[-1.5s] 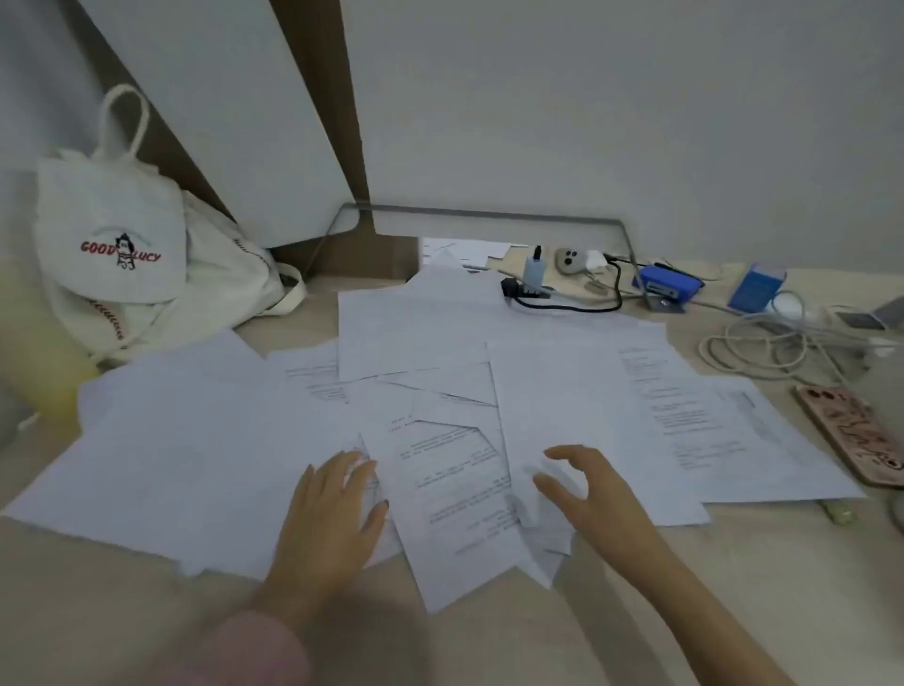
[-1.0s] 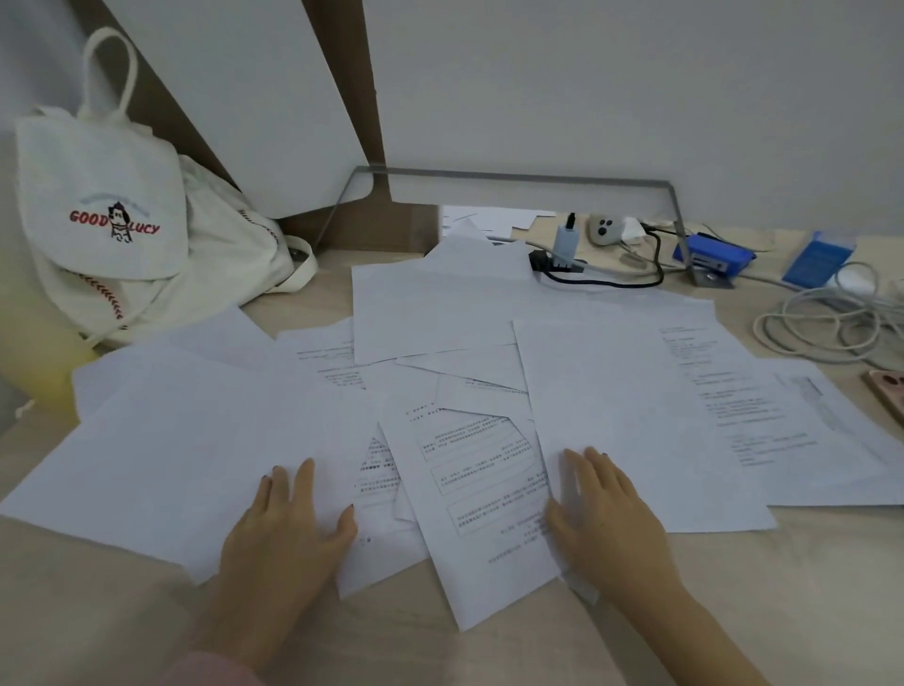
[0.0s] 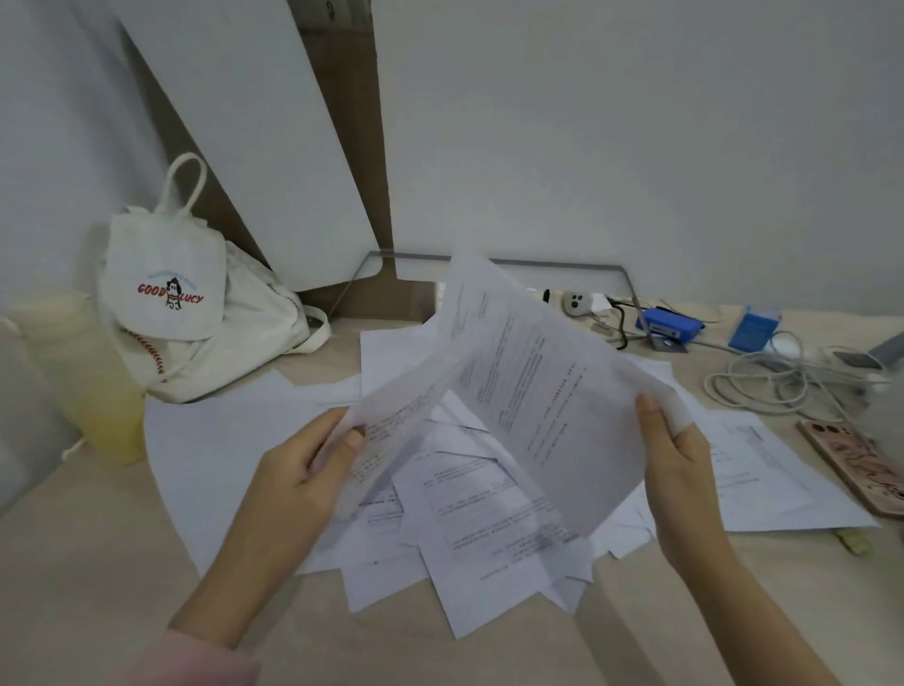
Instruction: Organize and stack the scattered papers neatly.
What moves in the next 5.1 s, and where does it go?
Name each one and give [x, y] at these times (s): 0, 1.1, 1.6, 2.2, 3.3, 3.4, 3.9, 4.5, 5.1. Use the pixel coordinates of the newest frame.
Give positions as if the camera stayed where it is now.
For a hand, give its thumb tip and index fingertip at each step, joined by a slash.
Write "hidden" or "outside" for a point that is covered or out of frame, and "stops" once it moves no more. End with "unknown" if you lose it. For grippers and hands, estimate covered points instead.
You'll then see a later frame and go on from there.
stack of printed papers: [395, 417] [404, 486] [420, 483] [476, 507] [503, 528] [506, 527] [512, 528] [513, 523] [490, 518]
sheet with boxed text: [551, 396] [486, 449] [474, 485] [493, 506] hidden hidden hidden hidden hidden
sheet with dense text: [727, 467] [727, 467] [727, 467] [669, 424] [539, 494] [541, 498] [552, 500] [553, 499] hidden
sheet with boxed text: [791, 474] [791, 474] [791, 474] [791, 474] [791, 474] [791, 474] [718, 440] [647, 293] [563, 464]
left hand: [362, 425]/[391, 415] [356, 448]/[376, 438] [408, 479]/[406, 453] [428, 467]/[417, 448] [438, 470]/[424, 445] [438, 472]/[424, 447] [459, 475]/[426, 445] [454, 471]/[421, 442] [427, 432]/[422, 433]
right hand: [641, 389]/[618, 367] [606, 429]/[595, 419] [599, 451]/[599, 434] [659, 476]/[648, 445] [629, 488]/[616, 470] [705, 502]/[712, 479] [708, 497]/[706, 482] [701, 373]/[677, 365] [622, 466]/[602, 461]

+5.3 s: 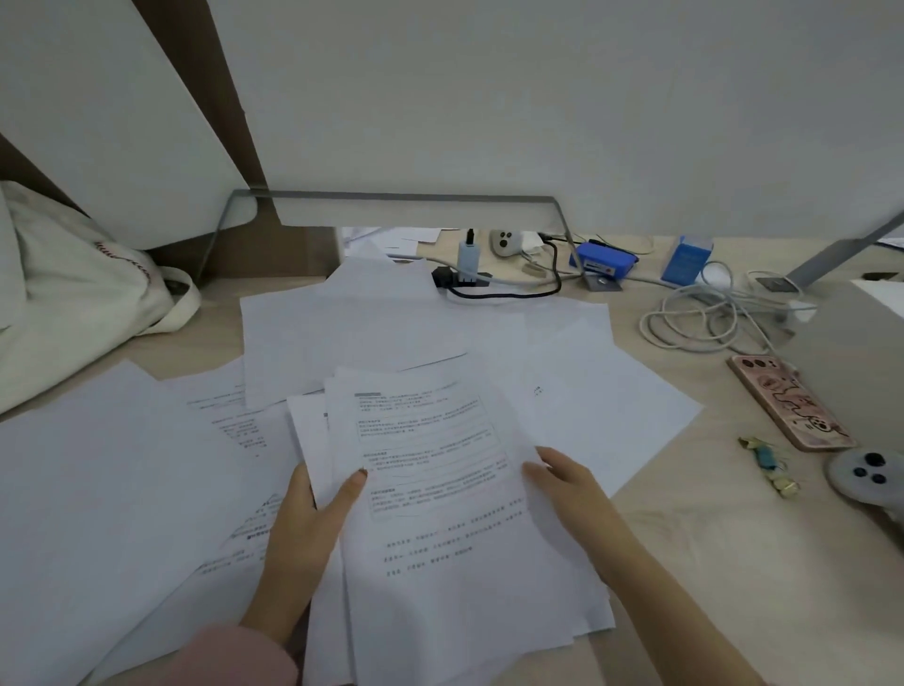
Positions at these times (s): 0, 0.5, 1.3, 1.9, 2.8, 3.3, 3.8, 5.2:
stack of printed papers: [445, 526] [443, 526] [445, 524] [424, 557] [447, 539] [433, 530] [449, 513] [516, 377]
sheet with boxed text: [452, 516] [447, 522] [456, 521] [418, 557] [435, 536] [373, 488] hidden hidden
sheet with dense text: [621, 407] [612, 416] [632, 360] [450, 429] [542, 432] [502, 527] [451, 506] [520, 378]
left hand: [361, 464]/[347, 445] [359, 478]/[346, 451] [352, 476]/[345, 454] [337, 467]/[346, 449] [361, 486]/[349, 457] [347, 487]/[348, 458] [355, 484]/[353, 451] [435, 453]/[420, 396]
right hand: [528, 464]/[509, 470] [634, 439]/[655, 449] [698, 372]/[683, 356] [444, 517]/[441, 521] [593, 474]/[590, 473] [572, 471]/[567, 472] [529, 458]/[546, 415] [589, 438]/[581, 405]

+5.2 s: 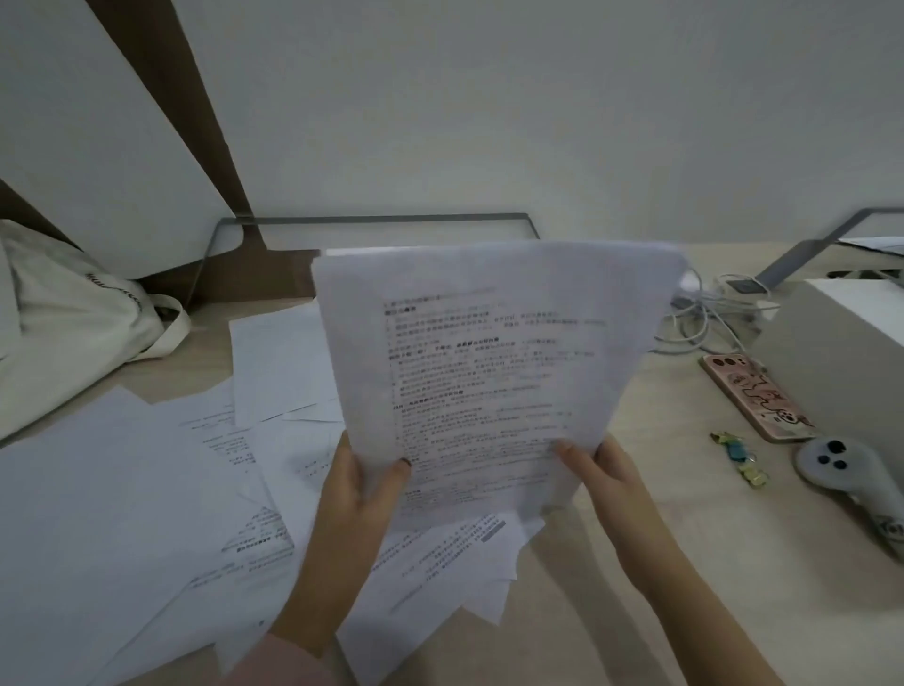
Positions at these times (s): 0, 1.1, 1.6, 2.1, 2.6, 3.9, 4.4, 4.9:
stack of printed papers: [487, 382] [698, 530] [458, 410] stops
sheet with dense text: [487, 382] [661, 535] [674, 536] hidden hidden hidden hidden hidden
bundle of printed papers: [106, 537] [106, 537] [106, 537] [96, 528] [85, 503] [265, 503] [239, 548] [233, 546]
few sheets with boxed text: [282, 361] [282, 361] [282, 361] [282, 361] [282, 361] [282, 361] [282, 361] [410, 349]
left hand: [411, 456]/[397, 404] [562, 502]/[550, 535] [494, 509]/[494, 503] [166, 602]/[85, 561] [48, 637]/[52, 607] [101, 491]/[139, 471] [100, 536]/[100, 518] [75, 541]/[81, 522]
right hand: [560, 437]/[551, 407] [717, 523]/[736, 489] [607, 458]/[598, 424] [323, 511]/[312, 485] [280, 531]/[269, 508] [303, 411]/[309, 423] [351, 439]/[343, 369] [353, 425]/[334, 376]

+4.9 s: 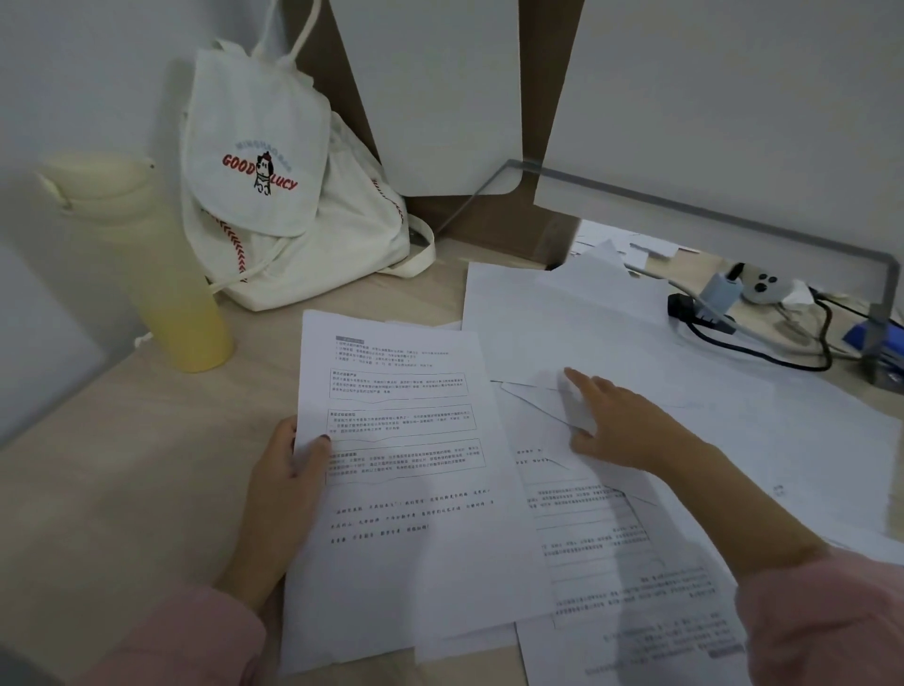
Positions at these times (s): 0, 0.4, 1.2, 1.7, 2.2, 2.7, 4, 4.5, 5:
bundle of printed papers: [410, 481] [407, 482] [350, 549] [332, 527] [423, 515] [418, 513] [398, 576] stops
few sheets with boxed text: [593, 347] [587, 337] [531, 421] [490, 522] [439, 504] [425, 505] hidden hidden hidden
sheet with dense text: hidden hidden hidden [662, 403] [662, 403] [658, 418] [432, 502] stops
sheet with dense text: hidden hidden hidden hidden hidden hidden [680, 450] [668, 424] [592, 401]
left hand: [326, 433]/[335, 419] [322, 433]/[326, 415] [311, 447]/[324, 426] [333, 452]/[340, 429] [350, 449]/[352, 426] [327, 458]/[323, 430] [331, 456]/[300, 411] [322, 469]/[301, 411] [324, 468]/[308, 410]
right hand: [569, 428]/[563, 366] [606, 379]/[598, 377] [654, 426]/[601, 390] [551, 446]/[549, 453] [548, 428]/[536, 399] [580, 476]/[611, 416] [407, 578]/[393, 527] [616, 475]/[628, 439] [609, 455]/[576, 444]

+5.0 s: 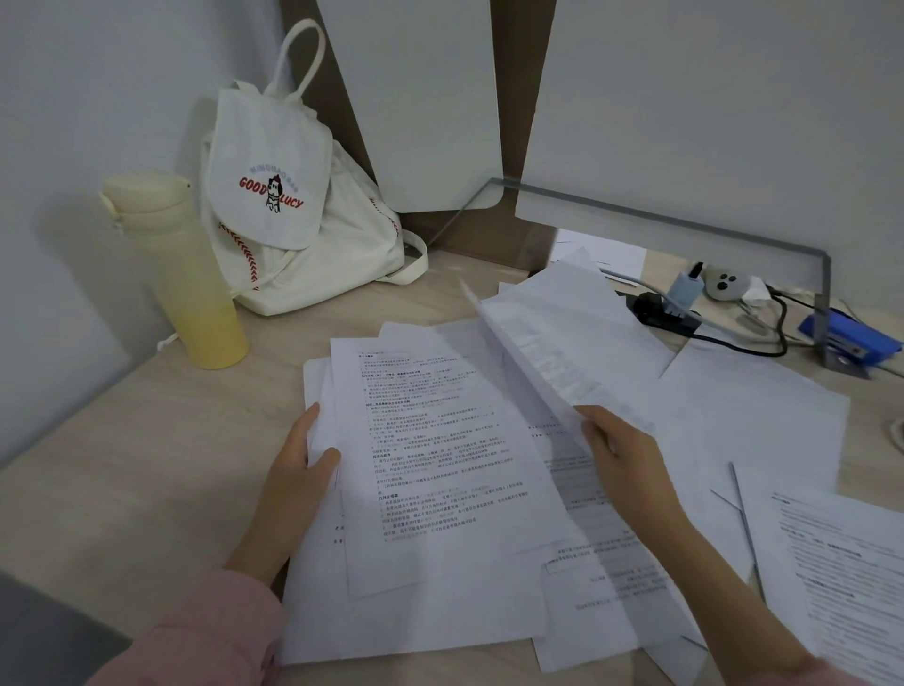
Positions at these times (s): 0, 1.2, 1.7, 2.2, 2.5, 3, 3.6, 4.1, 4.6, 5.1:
bundle of printed papers: [410, 523] [421, 515] [434, 502] [520, 293] [538, 367] [538, 375] [779, 568] [856, 673] [855, 678] [896, 644]
sheet with dense text: [438, 453] [359, 395] [351, 378] [418, 173] hidden hidden hidden hidden hidden hidden
sheet with dense text: [565, 368] [456, 462] [451, 478] [598, 314] [602, 426] [617, 435] hidden hidden hidden hidden
left hand: [336, 444]/[320, 396] [347, 432]/[326, 399] [357, 448]/[357, 409] [413, 354]/[419, 308] [464, 382]/[462, 319] [475, 450]/[462, 381] [743, 544]/[738, 513] [828, 647]/[837, 607] [826, 638]/[841, 613] [575, 533]/[563, 480]
right hand: [585, 422]/[557, 416] [544, 402]/[561, 356] [509, 440]/[507, 426] [665, 354]/[661, 299] [684, 376]/[683, 317] [659, 466]/[641, 416] outside outside outside [721, 555]/[728, 503]

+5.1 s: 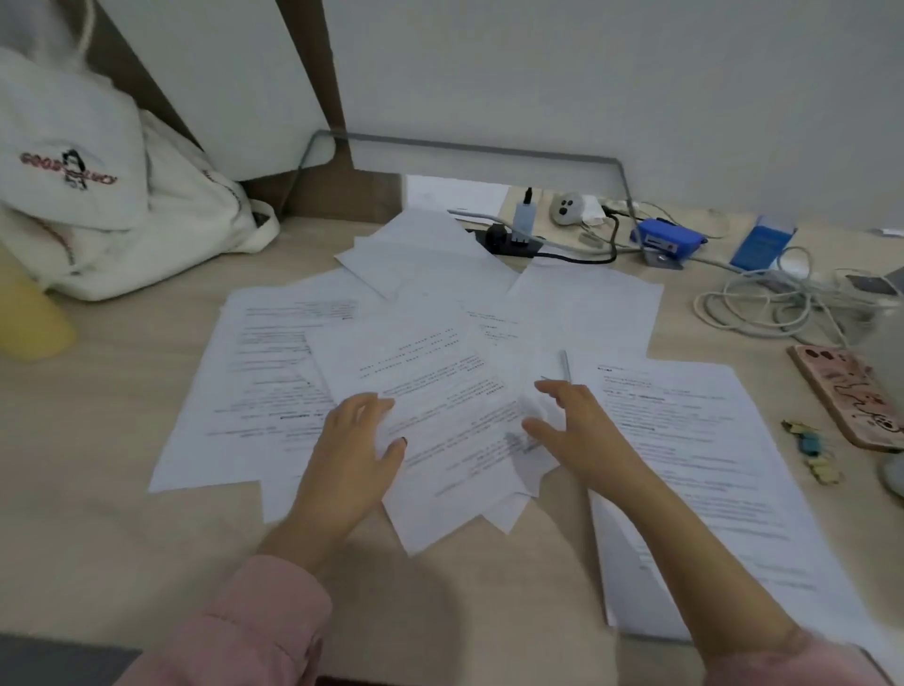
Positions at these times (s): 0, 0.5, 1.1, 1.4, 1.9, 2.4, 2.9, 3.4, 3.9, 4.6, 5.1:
sheet with boxed text: [431, 417] [385, 421] [341, 433] [268, 380] [308, 385] [349, 477] [308, 455] [314, 426] [317, 415] [307, 423] [310, 441]
sheet with dense text: hidden [462, 356] [456, 366] [453, 354] [418, 454] [461, 414] [462, 453] [344, 569] hidden hidden hidden
sheet with boxed text: [586, 318] [586, 318] [586, 318] [586, 318] [586, 318] [586, 318] [586, 318] [586, 318] [586, 318] [512, 324] [382, 272]
left hand: [402, 428]/[392, 388] [306, 387]/[274, 366] [265, 405]/[275, 390] [187, 402]/[202, 387] [350, 452]/[374, 469] [314, 419]/[287, 375] [224, 396]/[234, 406] [253, 398]/[245, 392] [256, 395]/[243, 376] [242, 405]/[214, 374] [236, 403]/[212, 368]
right hand: [523, 415]/[534, 375] [467, 408]/[497, 359] [467, 386]/[462, 383] [500, 369]/[487, 378] [431, 408]/[424, 390] [482, 396]/[477, 393] [459, 411]/[440, 397] [408, 414]/[378, 381] [460, 367]/[468, 352] [506, 357]/[488, 347] [457, 287]/[439, 257]

